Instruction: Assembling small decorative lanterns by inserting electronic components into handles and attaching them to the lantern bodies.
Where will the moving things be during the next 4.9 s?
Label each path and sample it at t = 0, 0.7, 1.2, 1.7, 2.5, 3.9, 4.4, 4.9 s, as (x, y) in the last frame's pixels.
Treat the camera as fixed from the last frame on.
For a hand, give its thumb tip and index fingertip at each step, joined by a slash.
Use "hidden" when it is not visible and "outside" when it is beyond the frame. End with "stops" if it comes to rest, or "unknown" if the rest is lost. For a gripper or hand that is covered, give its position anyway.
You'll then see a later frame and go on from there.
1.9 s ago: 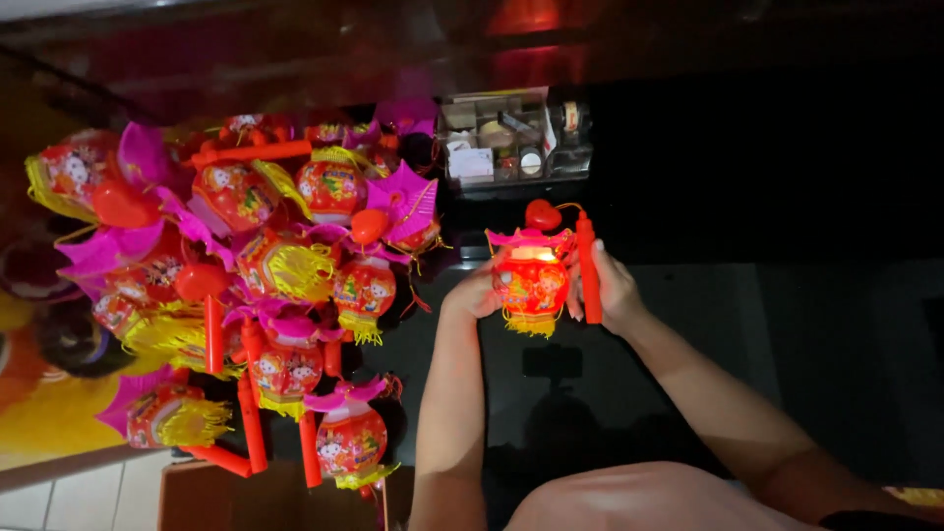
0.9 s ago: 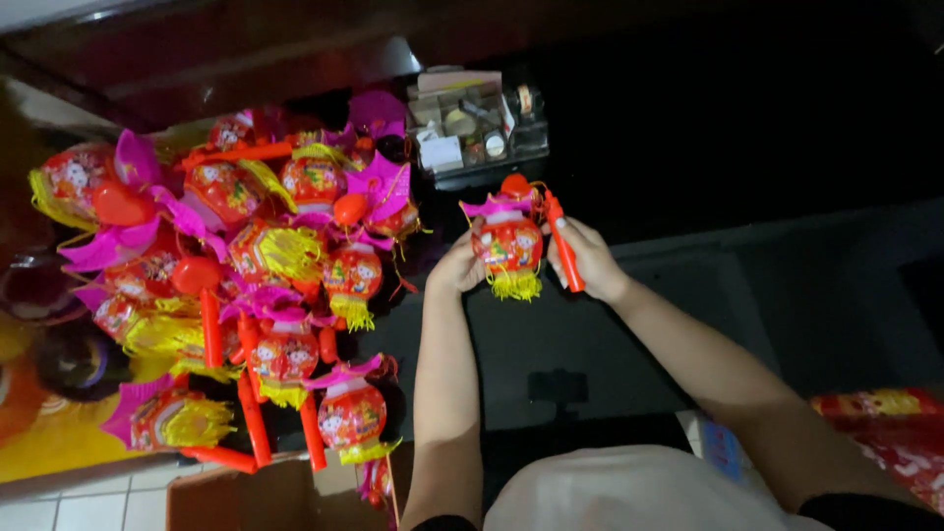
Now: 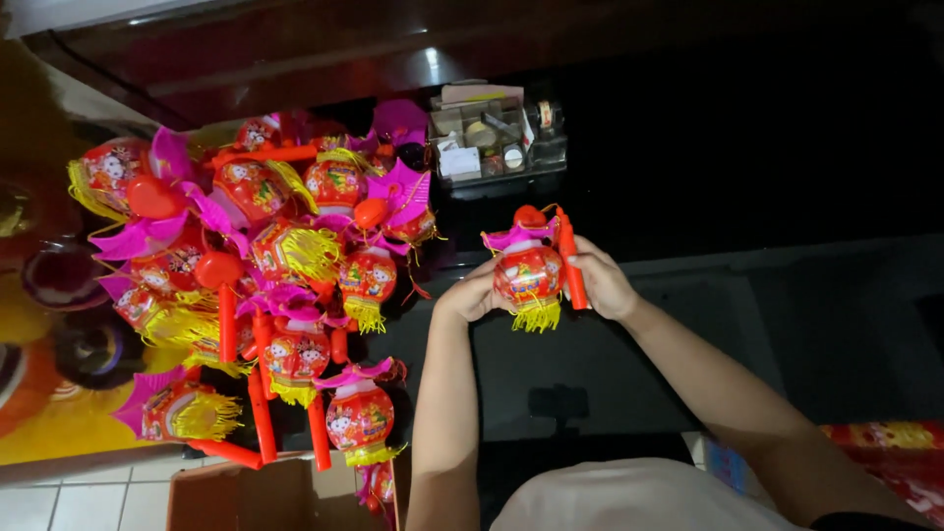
red lantern with pink roof and yellow tassel: (528, 274) (539, 341) (488, 315) (437, 289) stops
red tube lantern handle: (571, 261) (583, 322) (556, 290) (559, 278) (551, 255) stops
left hand: (510, 272)/(517, 254) (541, 358)/(534, 324) (494, 324)/(476, 298) (588, 330)/(572, 330) (523, 237)/(534, 228) stops
right hand: (570, 257)/(554, 240) (585, 350)/(577, 336) (559, 292)/(544, 274) (558, 278)/(543, 265) (571, 260)/(568, 234) (565, 257)/(572, 260) (569, 253)/(577, 268) (573, 254)/(576, 267)

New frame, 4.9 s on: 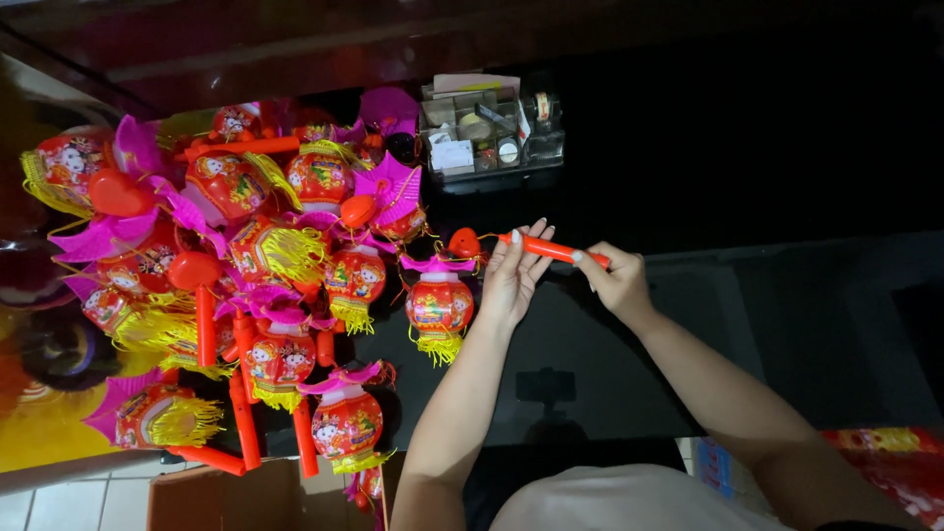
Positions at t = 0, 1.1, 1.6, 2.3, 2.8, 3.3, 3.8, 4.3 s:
red tube lantern handle: (558, 251) (557, 273) (546, 302) (579, 258) (609, 247) (566, 269) (571, 258) (553, 240)
pair of blue and white batteries: hidden hidden (524, 265) (548, 295) (555, 295) (540, 266) (555, 257) (554, 252)
left hand: (519, 233)/(528, 228) (507, 234)/(521, 232) (506, 236)/(520, 234) (564, 256)/(583, 268) (573, 268)/(580, 275) (533, 239)/(540, 233) (538, 247)/(545, 244) (507, 241)/(519, 250)
right hand: (576, 255)/(579, 269) (559, 280)/(561, 270) (548, 317)/(546, 306) (599, 235)/(586, 226) (636, 218)/(618, 218) (547, 284)/(562, 249) (556, 272)/(564, 241) (549, 251)/(558, 210)

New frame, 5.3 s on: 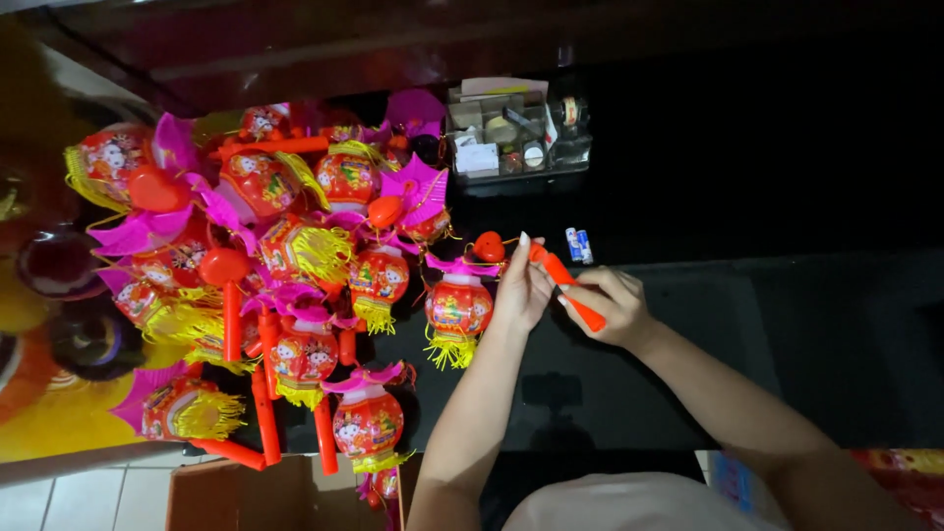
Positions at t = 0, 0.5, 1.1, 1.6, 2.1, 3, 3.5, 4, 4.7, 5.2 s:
red tube lantern handle: (569, 291) (566, 286) (573, 282) (566, 273) (566, 269) stops
left hand: (526, 238)/(541, 240) (537, 244)/(543, 241) (537, 248)/(543, 237) (530, 248)/(536, 234) (531, 248)/(533, 231) (541, 249)/(537, 235) (542, 250)/(536, 236) (540, 248)/(538, 232) (544, 251)/(541, 232) (552, 254)/(547, 234)
right hand: (564, 291)/(565, 291) (565, 288)/(561, 294) (565, 283)/(572, 275) (568, 281)/(571, 272) (567, 280)/(575, 265) (568, 281)/(572, 271) stops

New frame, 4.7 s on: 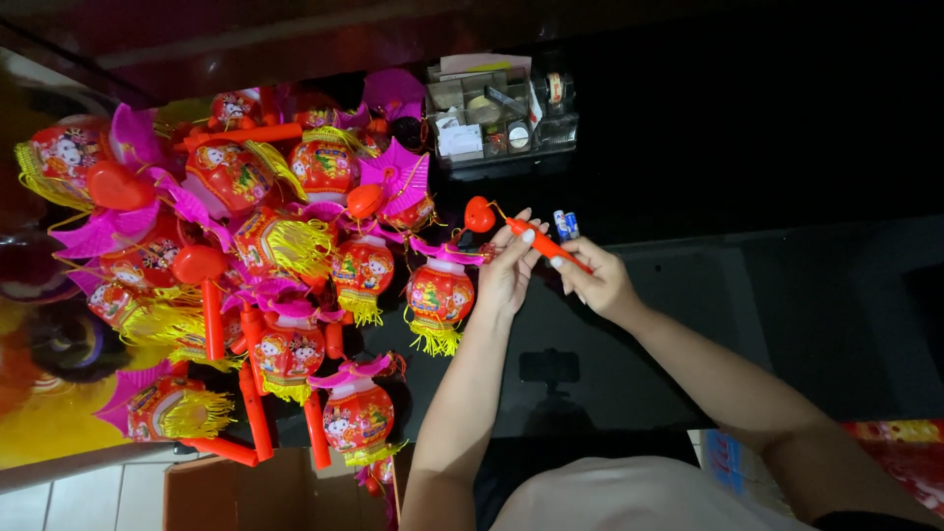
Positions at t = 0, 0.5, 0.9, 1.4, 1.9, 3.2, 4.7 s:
red lantern with pink roof and yellow tassel: (440, 292) (440, 292) (440, 292) (440, 292) (440, 292) (440, 292) (483, 296)
red tube lantern handle: (550, 248) (553, 248) (549, 247) (549, 246) (549, 246) (550, 247) (573, 267)
left hand: (532, 234)/(529, 214) (541, 236)/(536, 216) (535, 233)/(531, 215) (533, 233)/(528, 216) (534, 232)/(528, 216) (536, 235)/(529, 219) (505, 284)/(457, 275)
right hand: (557, 261)/(556, 259) (548, 267)/(555, 252) (549, 265)/(547, 242) (548, 270)/(552, 241) (549, 264)/(552, 242) (552, 263)/(557, 247) (576, 274)/(562, 261)

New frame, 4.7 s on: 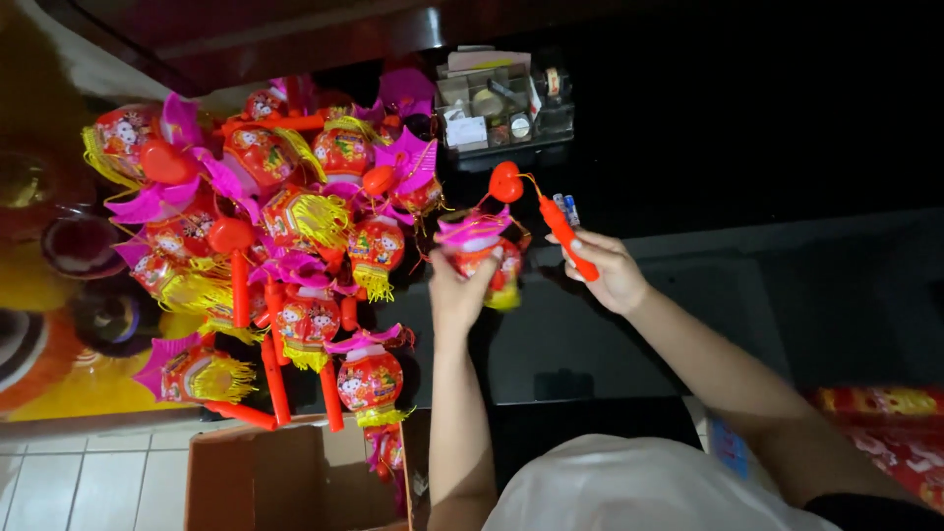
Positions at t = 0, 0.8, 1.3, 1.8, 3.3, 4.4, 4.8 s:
red lantern with pink roof and yellow tassel: (484, 263) (501, 299) (433, 441) (359, 518) (383, 448) stops
red tube lantern handle: (568, 240) (545, 296) (479, 382) (407, 485) hidden hidden hidden
red lantern with pink roof and yellow tassel: (370, 379) (370, 379) (370, 379) (370, 379) (479, 375) (494, 278) (498, 281)
red tube lantern handle: (332, 395) (332, 395) (332, 395) (332, 395) (570, 244) (557, 262) (554, 267)
left hand: (504, 254)/(462, 250) (482, 345)/(493, 282) (434, 464)/(379, 420) outside/(372, 525) (410, 377)/(378, 304) (465, 272)/(488, 247) (475, 274)/(492, 244)
right hand: (570, 246)/(558, 236) (544, 308)/(532, 297) (484, 413)/(473, 402) (396, 496)/(387, 479) (546, 290)/(521, 244) (553, 260)/(538, 240) (556, 254)/(545, 266)

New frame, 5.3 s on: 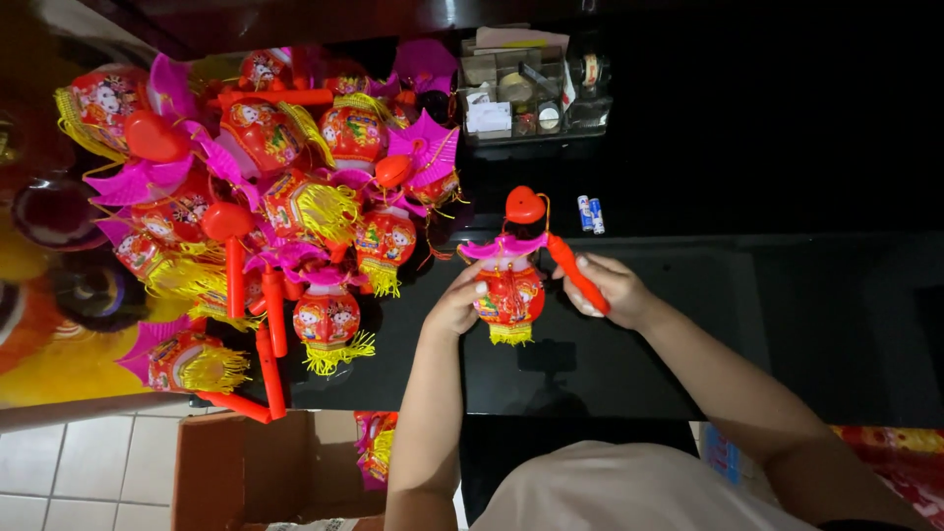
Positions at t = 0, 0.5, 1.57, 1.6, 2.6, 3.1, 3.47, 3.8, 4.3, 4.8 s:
red lantern with pink roof and yellow tassel: (509, 294) (507, 287) (519, 296) (520, 295) (522, 303) (551, 331) (538, 315) (518, 301) (463, 291) (455, 277)
red tube lantern handle: (578, 274) (578, 271) (578, 292) (577, 292) (570, 304) (631, 368) (605, 360) (601, 323) (596, 283) (595, 275)
left hand: (490, 287)/(510, 256) (487, 278)/(509, 251) (505, 292)/(517, 256) (504, 292)/(517, 257) (520, 330)/(534, 336) (519, 349)/(516, 301) (556, 338)/(529, 283) (481, 289)/(524, 281) (494, 299)/(436, 276) (560, 241)/(578, 231)
right hand: (580, 259)/(562, 272) (579, 256)/(569, 276) (570, 271)/(561, 269) (570, 272)/(561, 270) (585, 324)/(561, 318) (629, 328)/(600, 307) (606, 312)/(573, 311) (609, 262)/(572, 269) (585, 241)/(551, 249) (580, 252)/(564, 267)

